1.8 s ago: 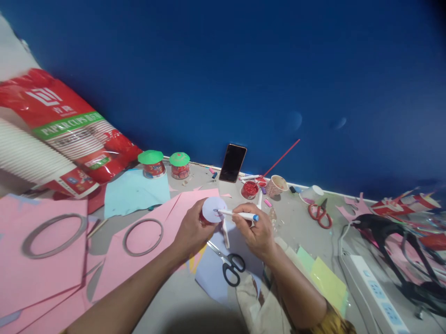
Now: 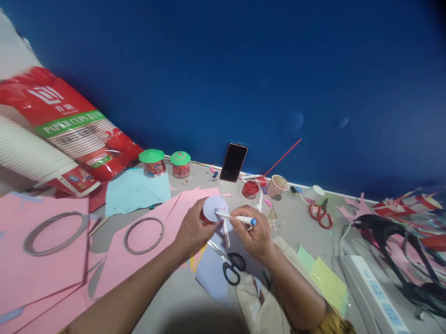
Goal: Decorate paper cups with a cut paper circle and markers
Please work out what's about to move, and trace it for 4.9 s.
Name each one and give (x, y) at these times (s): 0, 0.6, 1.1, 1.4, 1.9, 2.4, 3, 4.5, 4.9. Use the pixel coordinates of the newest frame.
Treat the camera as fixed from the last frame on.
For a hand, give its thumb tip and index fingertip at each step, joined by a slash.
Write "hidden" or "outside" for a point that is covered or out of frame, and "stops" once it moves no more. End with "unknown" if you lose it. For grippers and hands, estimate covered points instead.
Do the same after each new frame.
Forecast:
white marker with blue end: (236, 217) (240, 216) (248, 207) (249, 203) (249, 206) (243, 209) (244, 211) (242, 216) (240, 216)
left hand: (222, 220)/(218, 203) (221, 219)/(217, 202) (219, 218)/(210, 196) (221, 214)/(210, 201) unknown
right hand: (232, 217)/(229, 218) (237, 215)/(232, 218) (246, 205)/(243, 206) (247, 200)/(246, 205) (245, 202)/(244, 207) (239, 209)/(239, 211) (241, 210)/(240, 214) (239, 214)/(234, 220) (237, 214)/(234, 219)

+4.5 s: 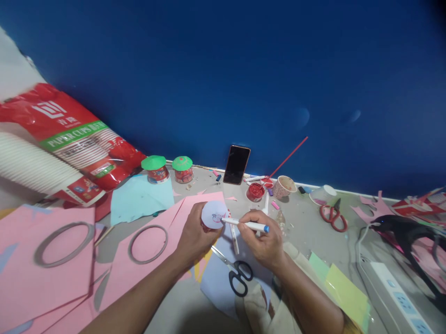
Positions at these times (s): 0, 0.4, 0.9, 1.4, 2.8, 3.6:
right hand: (243, 222)/(239, 228) (241, 221)/(238, 227) (244, 221)/(240, 227) (243, 222)/(240, 228) (248, 219)/(245, 225) (248, 216)/(246, 221)

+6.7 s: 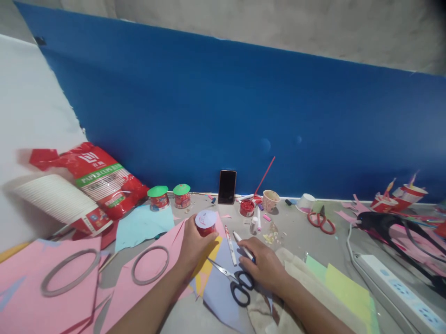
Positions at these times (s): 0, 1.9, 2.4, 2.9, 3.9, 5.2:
red paper cup with lavender circle top: (206, 224) hidden (207, 233) (210, 231) hidden (208, 236)
white marker with blue end: (242, 244) (244, 238) (243, 240) (243, 237) (258, 241) (241, 234)
right hand: (244, 259)/(236, 247) (246, 258)/(238, 244) (245, 264)/(238, 250) (247, 260)/(240, 247) (256, 241)/(253, 242) (238, 235)/(232, 231)

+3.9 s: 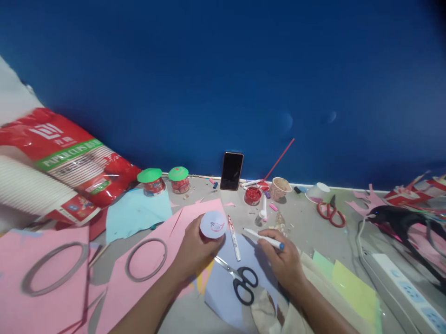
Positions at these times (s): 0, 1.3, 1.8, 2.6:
white marker with blue end: (265, 238) (246, 232) (241, 228) (240, 224)
right hand: (263, 239)/(259, 238) (243, 233)/(236, 228) (241, 235)/(233, 224) (242, 243)/(235, 232)

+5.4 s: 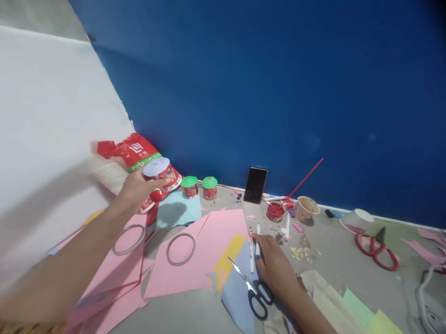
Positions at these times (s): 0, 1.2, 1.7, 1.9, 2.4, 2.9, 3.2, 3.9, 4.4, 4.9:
red paper cup with lavender circle top: (160, 173) (186, 174) stops
white marker with blue end: (258, 240) (257, 242) (258, 240) (260, 237) (265, 235) (316, 236) (315, 239) (327, 254) stops
left hand: (176, 174)/(165, 168) (195, 177)/(185, 170) unknown
right hand: (264, 259)/(251, 237) (262, 258)/(249, 238) (262, 256)/(251, 236) (265, 255)/(252, 234) (272, 260)/(260, 244) (315, 258)/(308, 247) (312, 255)/(309, 248) (282, 234)/(284, 233) (285, 229)/(291, 235) (297, 234)/(304, 225)

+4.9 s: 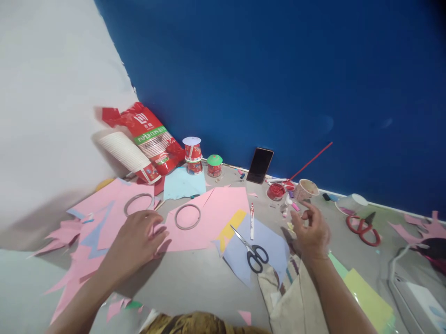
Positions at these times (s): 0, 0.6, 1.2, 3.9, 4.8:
black-handled scissors: (251, 250) (248, 245) (248, 246) (269, 235) (281, 237)
grey ring: (187, 217) (187, 217) (185, 212) (170, 240) hidden
pink paper sheet: (203, 218) (203, 218) (209, 217) (202, 223) (191, 260)
left hand: (165, 227)/(162, 226) (202, 216)/(198, 210) (196, 199)/(198, 200) (239, 233)/(230, 243) unknown
right hand: (295, 210)/(301, 203) (243, 256)/(249, 243) (244, 253)/(249, 243) (275, 239)/(272, 234) (290, 241)/(287, 239)

